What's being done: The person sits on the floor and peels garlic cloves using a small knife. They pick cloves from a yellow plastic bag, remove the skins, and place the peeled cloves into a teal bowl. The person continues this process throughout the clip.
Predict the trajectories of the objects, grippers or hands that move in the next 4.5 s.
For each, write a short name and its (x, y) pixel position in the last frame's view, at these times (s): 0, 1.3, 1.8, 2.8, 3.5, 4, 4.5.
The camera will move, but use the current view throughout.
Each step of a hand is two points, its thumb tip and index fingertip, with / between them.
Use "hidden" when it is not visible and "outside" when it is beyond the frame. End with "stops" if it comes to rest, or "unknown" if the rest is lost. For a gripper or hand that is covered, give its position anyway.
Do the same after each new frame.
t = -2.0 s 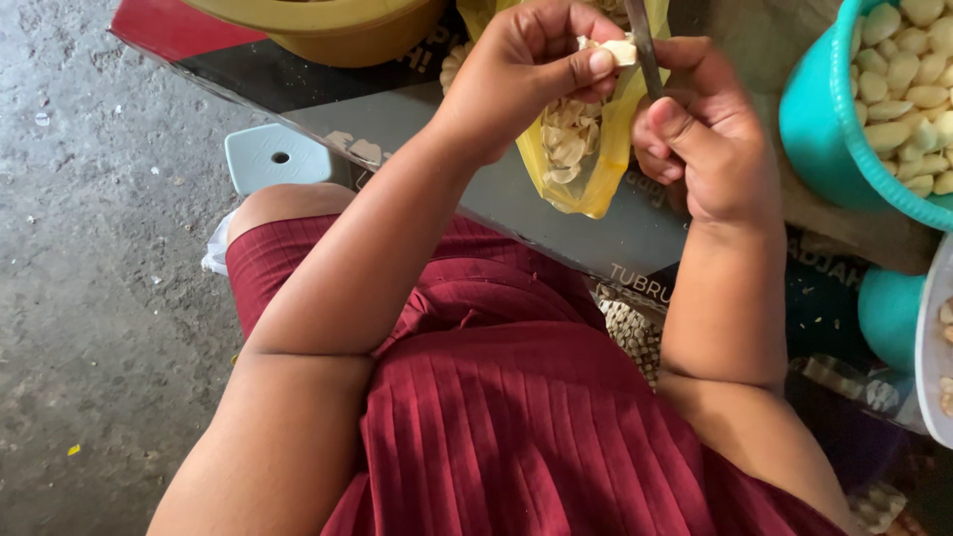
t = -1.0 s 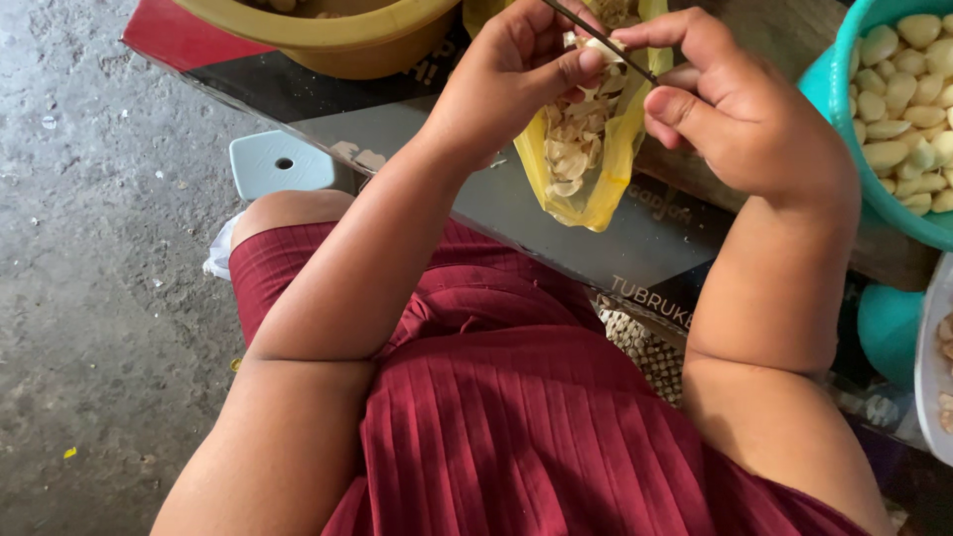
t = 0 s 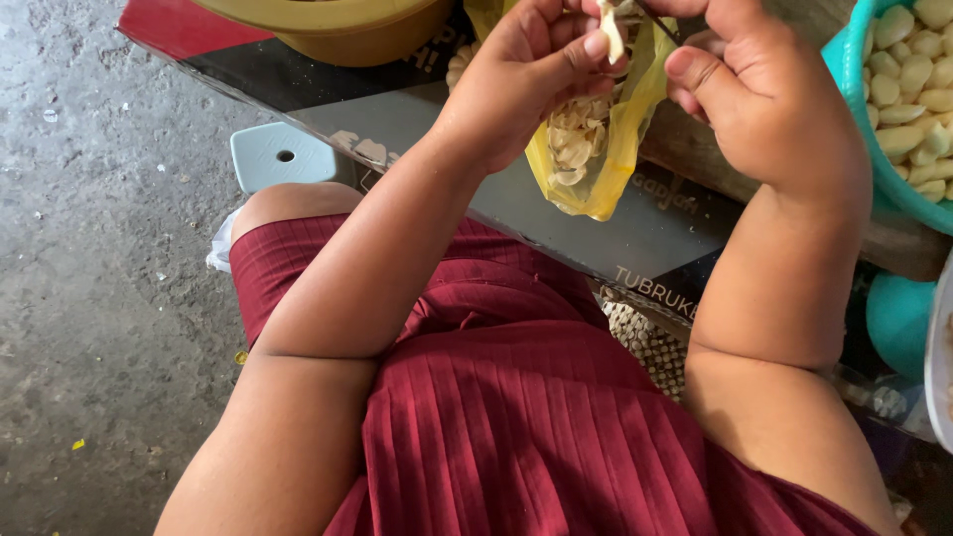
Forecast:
small knife: (660, 25) (641, 44) (661, 43) hidden (645, 50) (652, 48) (658, 47)
left hand: (597, 35)/(602, 16) (597, 34)/(608, 28) (603, 46)/(597, 30) (598, 51)/(581, 22) (603, 45)/(589, 30) stops
right hand: (672, 55)/(652, 12) (659, 76)/(635, 27) (668, 61)/(637, 37) (687, 30)/(682, 58) (659, 80)/(641, 32) (687, 42)/(679, 56) (663, 67)/(638, 48)

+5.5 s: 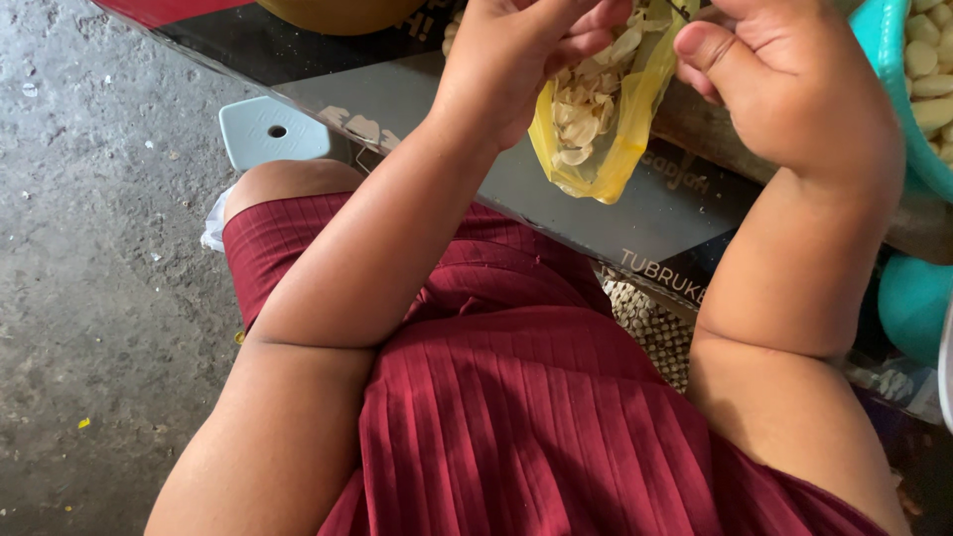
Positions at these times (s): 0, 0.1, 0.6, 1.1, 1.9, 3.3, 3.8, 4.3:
small knife: (681, 12) (682, 13) (674, 21) (667, 28) hidden (819, 48) (897, 53) outside
left hand: outside outside (597, 5)/(598, 5) (593, 1)/(602, 3) (608, 14)/(607, 12) (741, 39)/(722, 3) unknown
right hand: (683, 28)/(671, 38) (688, 29)/(672, 40) (707, 8)/(707, 44) (679, 48)/(694, 86) (704, 29)/(704, 65) (779, 47)/(814, 37) unknown

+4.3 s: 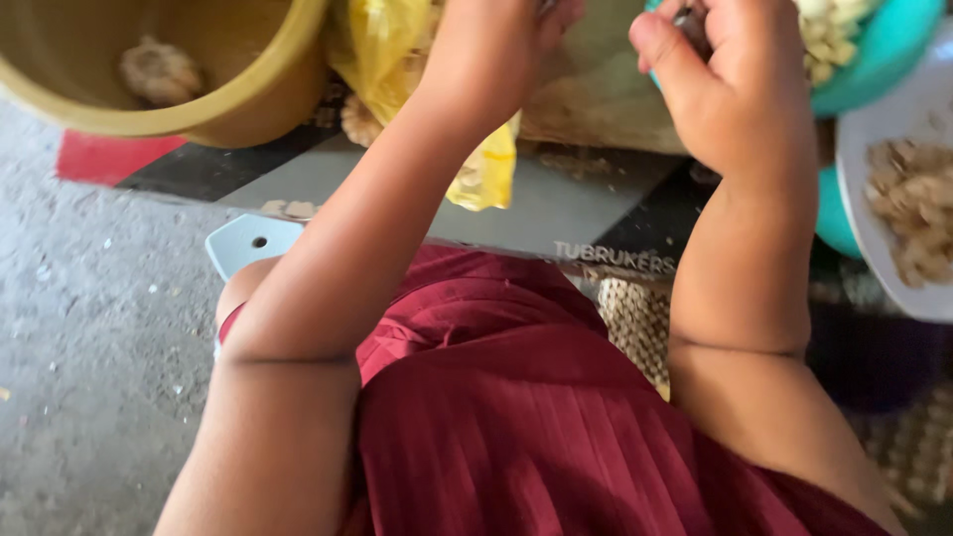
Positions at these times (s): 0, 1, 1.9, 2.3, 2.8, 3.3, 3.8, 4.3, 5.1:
small knife: (689, 24) (497, 43) (415, 87) (423, 82) (435, 77) (451, 70) (432, 73) (441, 70) (454, 71)
garlic clove: hidden (431, 63) (432, 67) (431, 65) (416, 74) (424, 72) (410, 77) (411, 96) (448, 110)
left hand: (550, 10)/(535, 2) (421, 68)/(428, 61) (418, 79)/(426, 70) (421, 78)/(418, 67) (417, 79)/(398, 77) (412, 85)/(402, 73) (405, 88)/(385, 83) (407, 96)/(393, 93) (433, 118)/(411, 53)
right hand: (647, 22)/(666, 44) (504, 72)/(477, 23) (473, 118)/(434, 74) (473, 114)/(433, 65) (472, 110)/(440, 72) (483, 87)/(446, 67) (461, 89)/(429, 67) (470, 88)/(448, 77) (482, 80)/(465, 72)

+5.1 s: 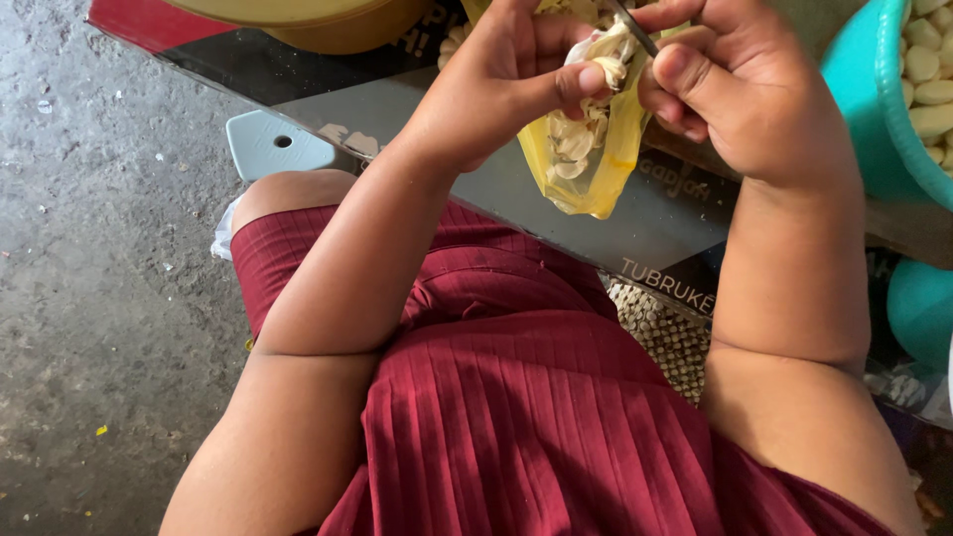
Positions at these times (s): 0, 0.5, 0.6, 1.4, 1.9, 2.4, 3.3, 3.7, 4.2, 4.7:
small knife: (637, 30) hidden hidden hidden hidden hidden (614, 34) (657, 21) hidden hidden
garlic clove: (606, 71) (593, 89) (592, 85) (606, 11) (608, 21) (605, 20) (577, 20) hidden hidden hidden
left hand: (592, 74)/outside (590, 91)/(605, 31) (589, 95)/(613, 36) (601, 16)/(608, 10) (599, 31)/(596, 43) (590, 31)/(594, 26) (588, 31)/(610, 1) (597, 7)/(593, 10) (614, 12)/(597, 14) (607, 16)/(597, 14)
right hand: (663, 50)/(648, 35) outside/(691, 31) outside/(706, 28) (645, 31)/(625, 13) (658, 13)/(655, 29) outside/(659, 23) (641, 66)/outside (666, 33)/(660, 54) (662, 19)/(659, 38) (670, 4)/(677, 36)

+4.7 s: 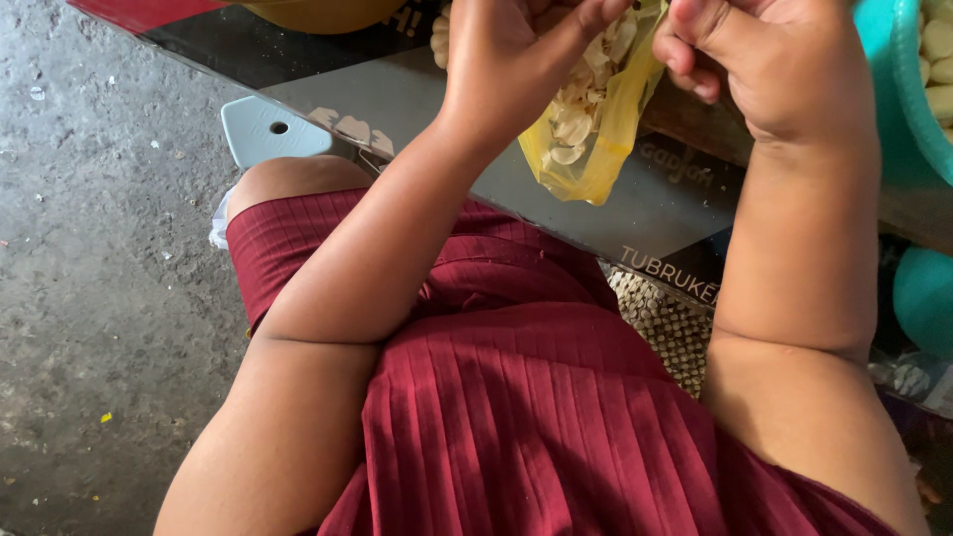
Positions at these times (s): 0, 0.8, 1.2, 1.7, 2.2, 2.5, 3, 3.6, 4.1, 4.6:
small knife: hidden hidden hidden hidden (681, 5) (684, 10) (684, 11) (681, 10) (674, 15) (666, 20)
left hand: outside (621, 15)/outside (612, 21)/(607, 4) outside outside outside (622, 2)/(619, 0) (614, 1)/(611, 5) (609, 11)/(621, 8) (617, 17)/(628, 9)
right hand: outside/(688, 21) outside/(699, 20) outside/(692, 21) outside/(693, 6) (686, 24)/(706, 48) (689, 28)/(701, 45) (694, 18)/(695, 35) (689, 15)/(689, 29) (691, 9)/(688, 30) (694, 34)/(685, 49)

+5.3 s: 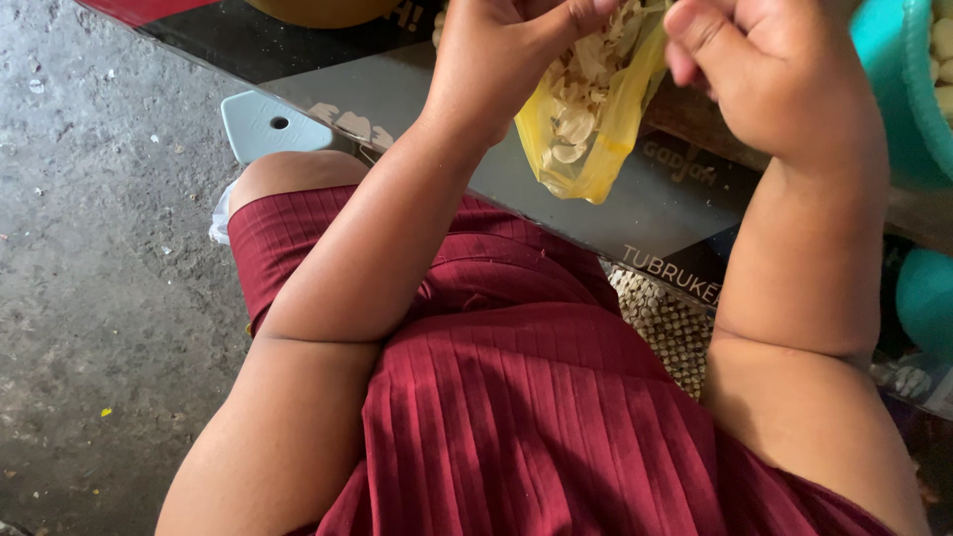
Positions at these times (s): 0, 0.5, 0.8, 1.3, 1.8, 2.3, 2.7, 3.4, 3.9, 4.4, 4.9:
left hand: outside/(595, 6) outside/(588, 4) outside/(586, 6) (589, 2)/(583, 8) (588, 3)/(579, 8) outside/(577, 12) outside outside outside outside/(572, 10) outside/(569, 5)
right hand: (680, 4)/(676, 34) (670, 9)/(663, 41) (677, 11)/(668, 42) (672, 19)/(665, 42) (669, 19)/(663, 47) (663, 6)/(662, 41) (662, 20)/(668, 54) (659, 27)/(668, 44) (666, 28)/(669, 20) (671, 2)/(669, 37) outside/(670, 35)

